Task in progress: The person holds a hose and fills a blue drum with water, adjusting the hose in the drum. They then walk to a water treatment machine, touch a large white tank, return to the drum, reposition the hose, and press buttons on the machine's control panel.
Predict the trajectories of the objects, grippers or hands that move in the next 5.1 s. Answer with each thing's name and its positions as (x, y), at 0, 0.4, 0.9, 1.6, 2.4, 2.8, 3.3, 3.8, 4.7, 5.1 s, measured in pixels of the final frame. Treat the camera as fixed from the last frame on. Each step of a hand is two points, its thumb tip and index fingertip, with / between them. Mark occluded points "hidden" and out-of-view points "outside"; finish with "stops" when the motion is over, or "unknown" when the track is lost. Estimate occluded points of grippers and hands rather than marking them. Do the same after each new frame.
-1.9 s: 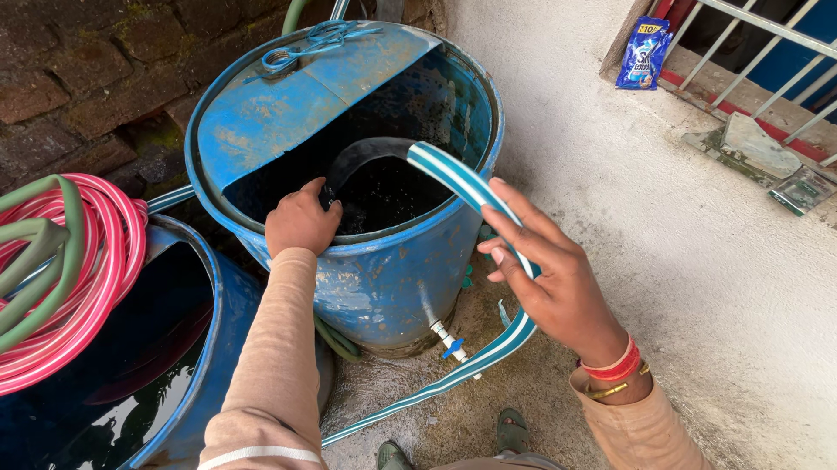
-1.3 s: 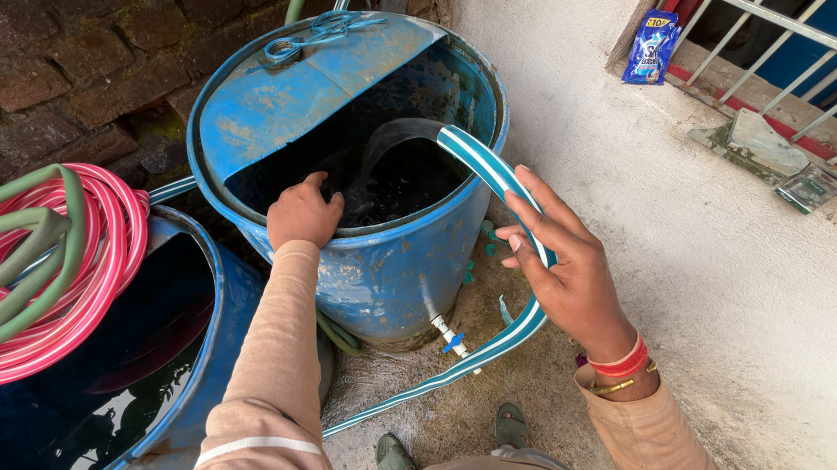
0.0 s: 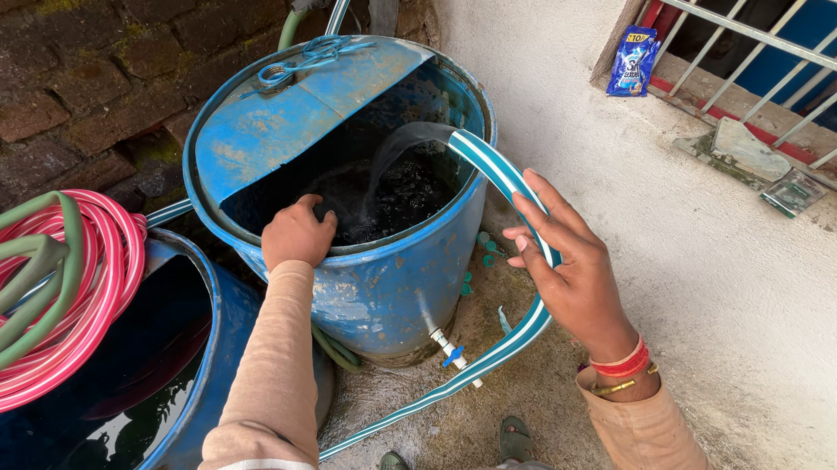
teal and white striped hose: (547, 243) (561, 234) (523, 229) (405, 254) (349, 291) (371, 296) (421, 314) (497, 259) (356, 203) (128, 72)
left hand: (328, 216)/(315, 200) (333, 213)/(319, 201) (336, 211)/(326, 205) (331, 214)/(310, 194) (342, 230)/(308, 194) (340, 229)/(313, 203) (329, 215)/(317, 207) (502, 381)/(477, 358) (373, 258)/(328, 205) (132, 87)/(95, 17)
right hand: (520, 240)/(513, 193) (532, 233)/(529, 186) (505, 228)/(498, 184) (421, 263)/(402, 221) (382, 291)/(366, 252) (409, 294)/(401, 251) (440, 302)/(441, 254) (474, 254)/(470, 202) (399, 124)/(387, 92) (274, 19)/(285, 5)

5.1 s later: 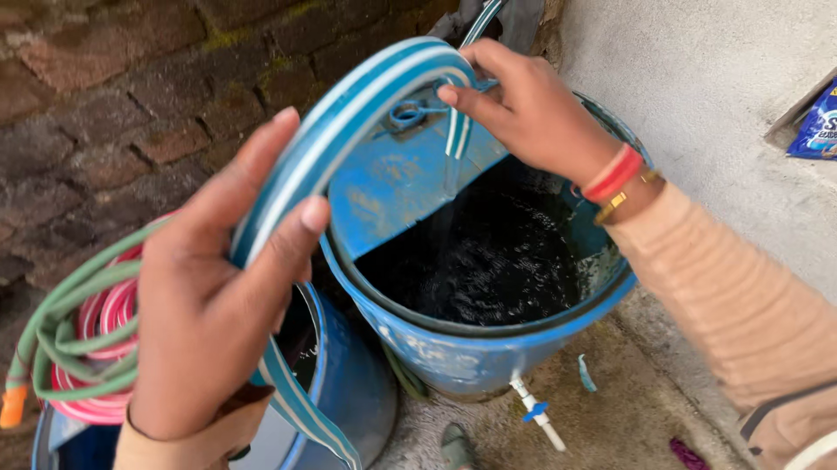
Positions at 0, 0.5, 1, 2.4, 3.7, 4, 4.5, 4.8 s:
teal and white striped hose: (298, 170) (287, 62) (327, 78) (363, 212) hidden hidden hidden hidden
left hand: (319, 215)/(286, 125) (301, 56)/(277, 1) (340, 67)/(323, 33) (441, 213)/(403, 178) outside unknown
right hand: (445, 98)/(453, 77) (380, 20)/(390, 9) (376, 48)/(393, 42) (570, 226)/(570, 221) outside unknown

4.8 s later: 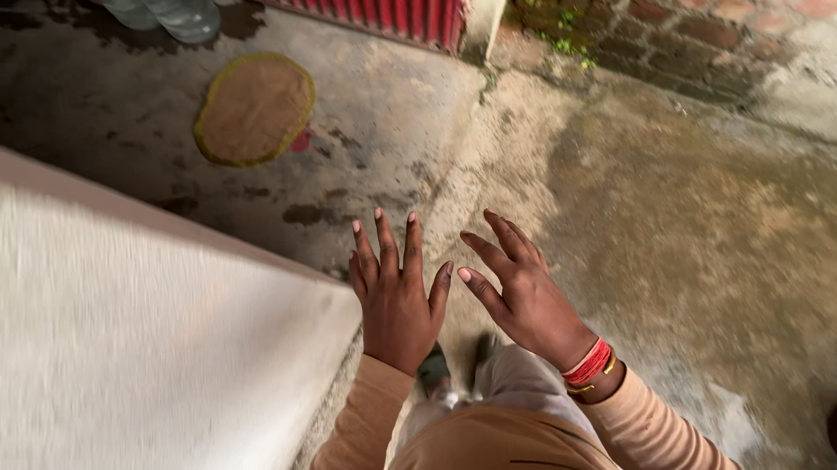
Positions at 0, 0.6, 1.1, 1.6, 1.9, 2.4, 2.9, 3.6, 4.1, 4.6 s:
left hand: (447, 265)/(410, 218) (389, 56)/(348, 25) outside outside outside unknown
right hand: (464, 278)/(467, 235) (394, 41)/(383, 12) outside outside outside outside outside outside outside outside

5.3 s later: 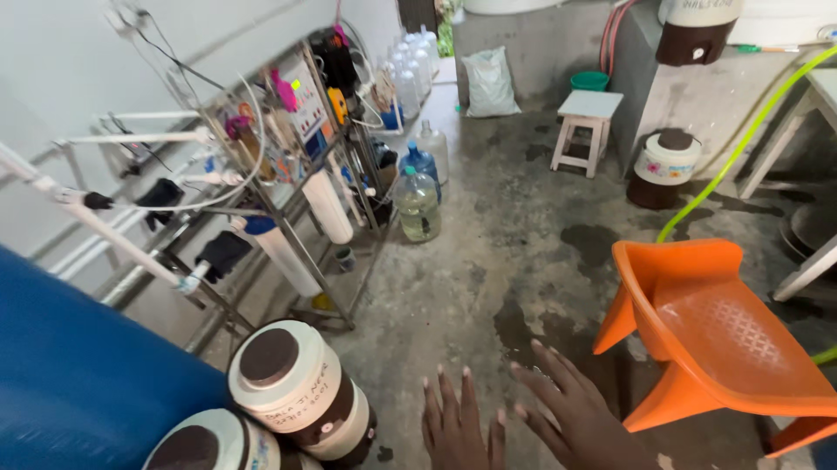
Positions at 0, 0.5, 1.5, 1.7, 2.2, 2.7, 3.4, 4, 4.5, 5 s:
left hand: (499, 412)/(464, 372) (468, 282)/(444, 257) (475, 101)/(467, 86) (494, 81)/(491, 67) (576, 53)/(578, 37) outside outside outside stops
right hand: (523, 417)/(515, 371) (467, 273)/(466, 255) (480, 99)/(486, 89) (498, 79)/(506, 69) (578, 56)/(588, 49) outside outside outside unknown

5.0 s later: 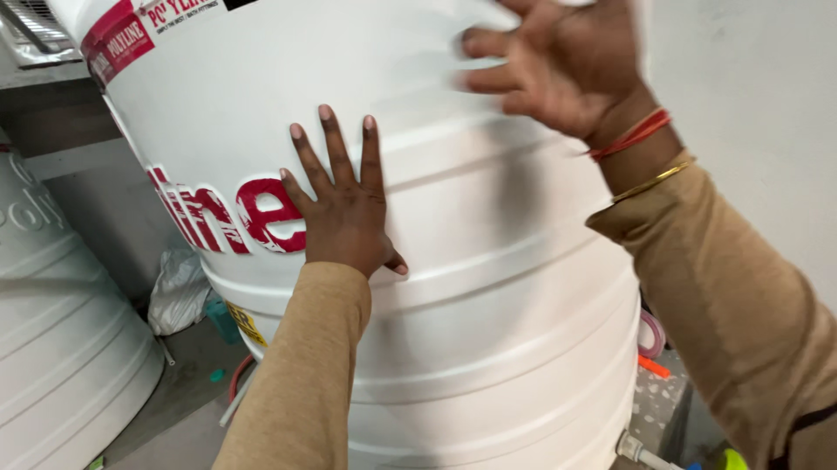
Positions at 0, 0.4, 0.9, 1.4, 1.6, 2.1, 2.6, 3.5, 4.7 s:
left hand: (406, 270)/(366, 116) (375, 275)/(361, 137) (374, 334)/(352, 255) (293, 416)/(254, 338) outside/(139, 442) unknown
right hand: outside (442, 61)/(373, 248) (433, 216)/(402, 285) outside/(345, 52) (305, 264)/(211, 340) unknown

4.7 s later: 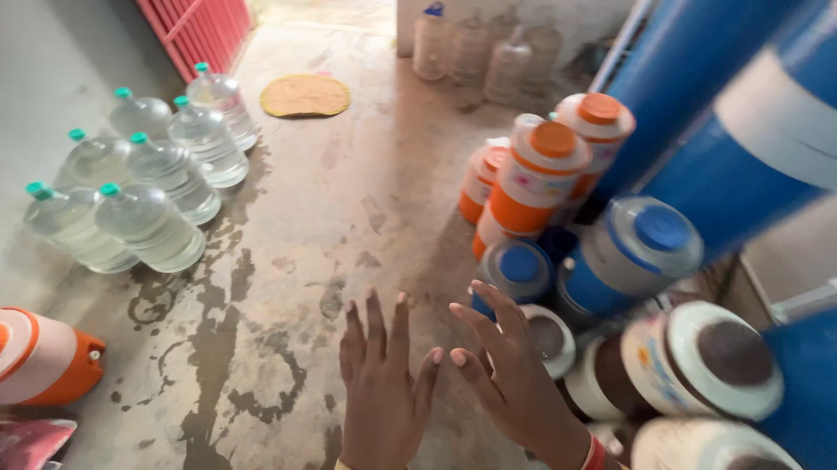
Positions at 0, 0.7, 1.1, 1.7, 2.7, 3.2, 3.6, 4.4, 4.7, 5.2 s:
left hand: (437, 356)/(397, 301) (312, 105)/(291, 74) (332, 14)/outside outside outside outside outside outside outside outside
right hand: (457, 353)/(458, 307) (314, 94)/(324, 80) (332, 4)/outside outside outside outside outside outside outside outside

